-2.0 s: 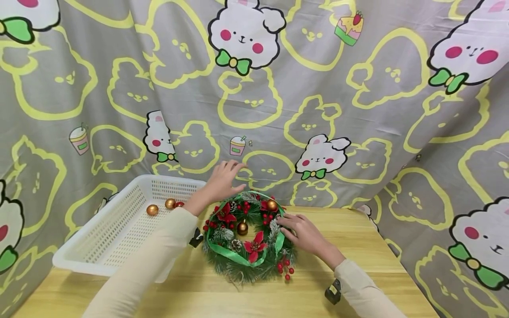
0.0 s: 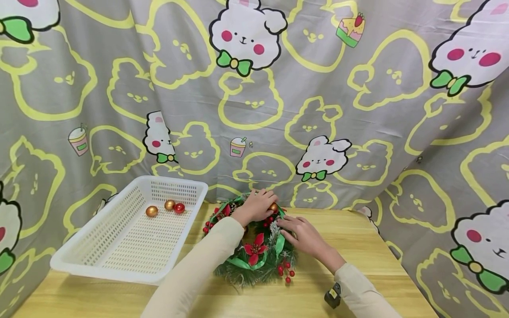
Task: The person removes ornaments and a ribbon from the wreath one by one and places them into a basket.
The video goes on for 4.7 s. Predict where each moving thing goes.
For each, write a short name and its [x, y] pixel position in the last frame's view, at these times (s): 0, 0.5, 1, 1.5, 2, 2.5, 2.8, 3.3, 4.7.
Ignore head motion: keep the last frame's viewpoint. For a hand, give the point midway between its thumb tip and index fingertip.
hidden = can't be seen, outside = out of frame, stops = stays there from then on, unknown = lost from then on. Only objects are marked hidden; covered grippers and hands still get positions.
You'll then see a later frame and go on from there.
gold ball ornament: [274, 208] [274, 207] [273, 203] [270, 199] [267, 199] [266, 197] [264, 195] [254, 190] [194, 167]
left hand: [276, 209] [276, 209] [276, 204] [273, 202] [271, 200] [270, 199] [267, 197] [258, 192] [195, 167]

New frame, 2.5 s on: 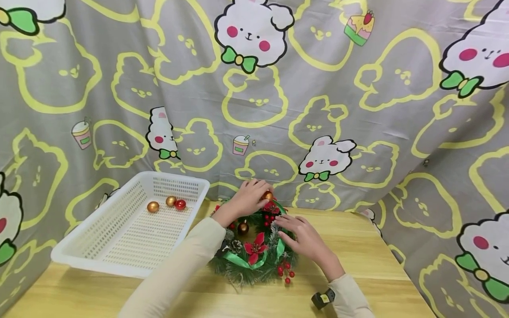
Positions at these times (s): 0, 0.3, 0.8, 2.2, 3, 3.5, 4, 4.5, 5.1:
gold ball ornament: [268, 196] [266, 194] [256, 189] [196, 165] [172, 181] [166, 189] [165, 194] [165, 198] [165, 200]
left hand: [272, 198] [269, 196] [260, 191] [197, 164] [171, 180] [166, 187] [165, 193] [164, 197] [163, 201]

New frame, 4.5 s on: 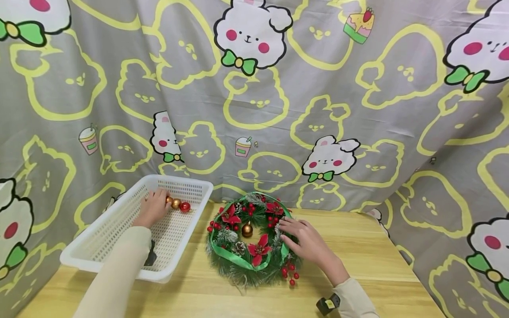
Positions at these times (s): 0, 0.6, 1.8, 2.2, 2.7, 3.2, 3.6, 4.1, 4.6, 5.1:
left hand: [168, 200] [167, 204] [167, 206] [167, 204] [171, 198] [186, 180] [210, 170] [248, 182] [259, 193] [260, 211]

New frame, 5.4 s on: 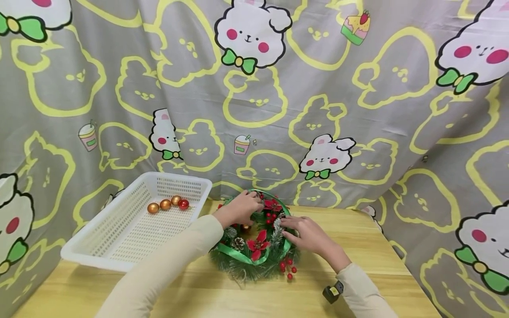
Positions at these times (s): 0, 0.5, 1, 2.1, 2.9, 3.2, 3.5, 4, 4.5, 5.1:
gold ball ornament: [246, 226] [246, 226] hidden [253, 215] [248, 204] [243, 199] [246, 197] [249, 201] stops
left hand: [256, 221] [253, 227] [249, 229] [253, 219] [248, 206] [245, 203] [247, 201] [251, 204] stops

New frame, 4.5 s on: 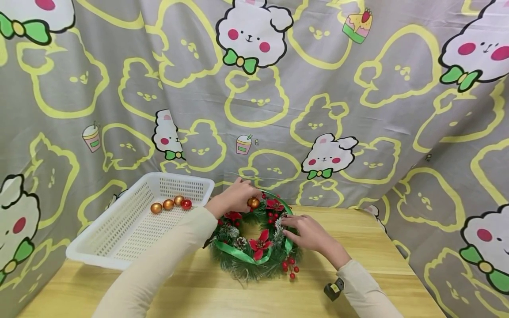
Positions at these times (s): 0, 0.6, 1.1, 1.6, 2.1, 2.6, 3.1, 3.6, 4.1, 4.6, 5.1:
gold ball ornament: [254, 203] [255, 199] [248, 195] [241, 190] [230, 181] [210, 169] [188, 175] [189, 182] [195, 190] [196, 194] [196, 196]
left hand: [255, 206] [256, 202] [249, 198] [243, 191] [231, 182] [210, 171] [188, 177] [190, 183] [195, 192] [196, 195] [196, 196]

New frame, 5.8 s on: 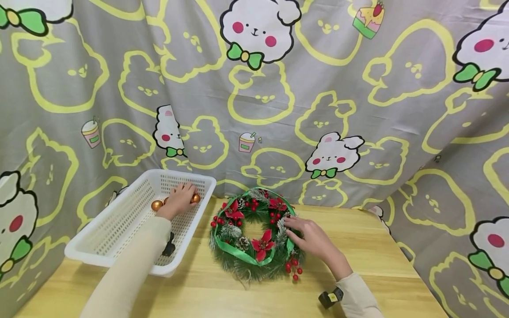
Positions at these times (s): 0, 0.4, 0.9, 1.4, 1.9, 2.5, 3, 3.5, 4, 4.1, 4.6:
left hand: [196, 199] [194, 200] [193, 200] [194, 201] [195, 201] [195, 199] [198, 189] [214, 174] [231, 172] [235, 174] [247, 188]

